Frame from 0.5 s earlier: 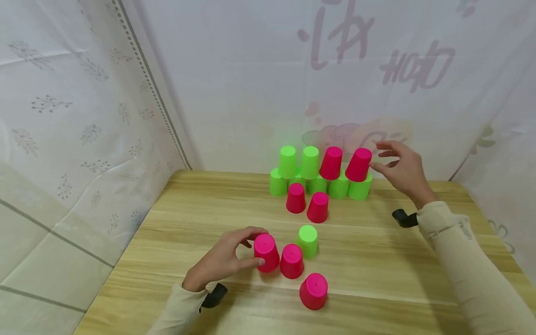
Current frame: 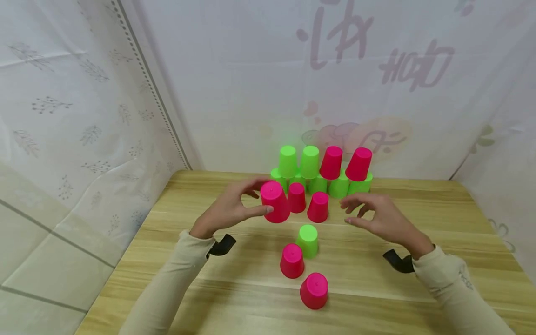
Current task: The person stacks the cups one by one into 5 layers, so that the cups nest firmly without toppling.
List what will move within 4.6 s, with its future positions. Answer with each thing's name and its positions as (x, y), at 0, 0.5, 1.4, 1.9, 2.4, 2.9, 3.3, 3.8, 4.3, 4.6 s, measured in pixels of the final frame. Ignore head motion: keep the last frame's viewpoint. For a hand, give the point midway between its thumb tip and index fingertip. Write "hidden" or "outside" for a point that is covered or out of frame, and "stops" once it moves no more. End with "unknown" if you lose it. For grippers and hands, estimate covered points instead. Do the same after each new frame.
pink plastic cup: (275, 201) (293, 145) (298, 136) stops
pink plastic cup: (314, 290) (314, 290) (314, 290) (314, 290) (317, 286) (323, 275) (327, 251) (324, 218) (325, 175) (328, 155)
left hand: (268, 198) (288, 140) (294, 126) (290, 127) (274, 141) (276, 186) (287, 227) (288, 255) stops
right hand: (338, 214) (319, 280) (305, 290) (304, 290) (308, 282) (317, 269) (321, 245) (318, 211) (319, 166) (321, 142)

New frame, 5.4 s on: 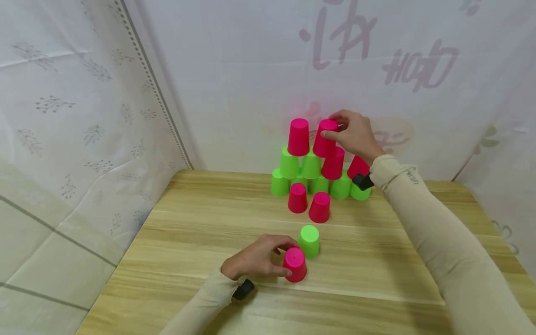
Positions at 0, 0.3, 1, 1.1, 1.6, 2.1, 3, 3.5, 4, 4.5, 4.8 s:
pink plastic cup: (295, 264) (295, 265) (304, 237) (308, 225) (336, 167) (360, 137) (360, 139) (358, 140) stops
left hand: (290, 264) (291, 265) (302, 233) (306, 220) (337, 157) (360, 129) (354, 134) (352, 132) (352, 130) (353, 129) (348, 126)
right hand: (319, 125) (318, 125) (338, 124) (343, 126) (354, 169) (350, 196) (348, 205) (351, 208) (348, 209) (346, 209) (340, 209)

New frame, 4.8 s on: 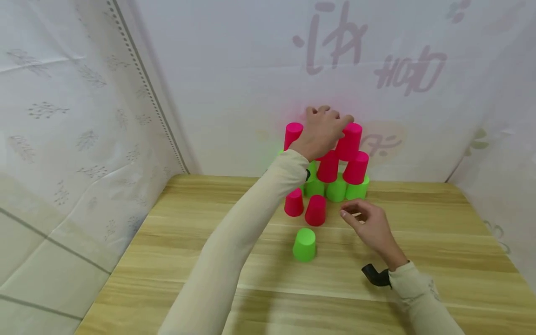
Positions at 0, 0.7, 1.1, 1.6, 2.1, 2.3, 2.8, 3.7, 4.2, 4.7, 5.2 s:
pink plastic cup: (316, 210) (316, 210) (314, 211) (314, 211) (315, 209) (316, 206) (321, 189) (333, 124) (341, 110) stops
pink plastic cup: (294, 203) (294, 203) (291, 202) (292, 202) (292, 202) (293, 203) (293, 204) (294, 204) (294, 204) (292, 203) (293, 192)
left hand: (342, 129) (307, 160) (285, 190) (287, 194) (289, 195) (289, 196) (289, 197) (290, 200) (290, 200) (289, 198) (291, 185)
right hand: (335, 211) (315, 204) (308, 202) (306, 204) (307, 200) (309, 197) (315, 180) (326, 107) (334, 90) (333, 92) (338, 95)

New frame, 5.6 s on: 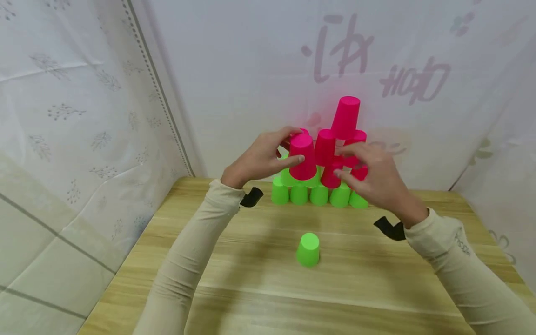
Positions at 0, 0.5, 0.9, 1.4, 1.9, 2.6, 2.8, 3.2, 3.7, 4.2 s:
pink plastic cup: (302, 156) (308, 116) (312, 115) stops
green plastic cup: (308, 249) (308, 249) (309, 249) (308, 251) (307, 250) (315, 236) (321, 223) (333, 192) (339, 138) (338, 93)
left hand: (297, 148) (303, 104) (308, 102) (312, 104) (306, 108) (275, 144) (272, 165) (275, 202) (281, 224) (286, 231)
right hand: (329, 165) (309, 248) (305, 245) (301, 248) (300, 246) (308, 229) (316, 216) (328, 184) (334, 124) (333, 71)

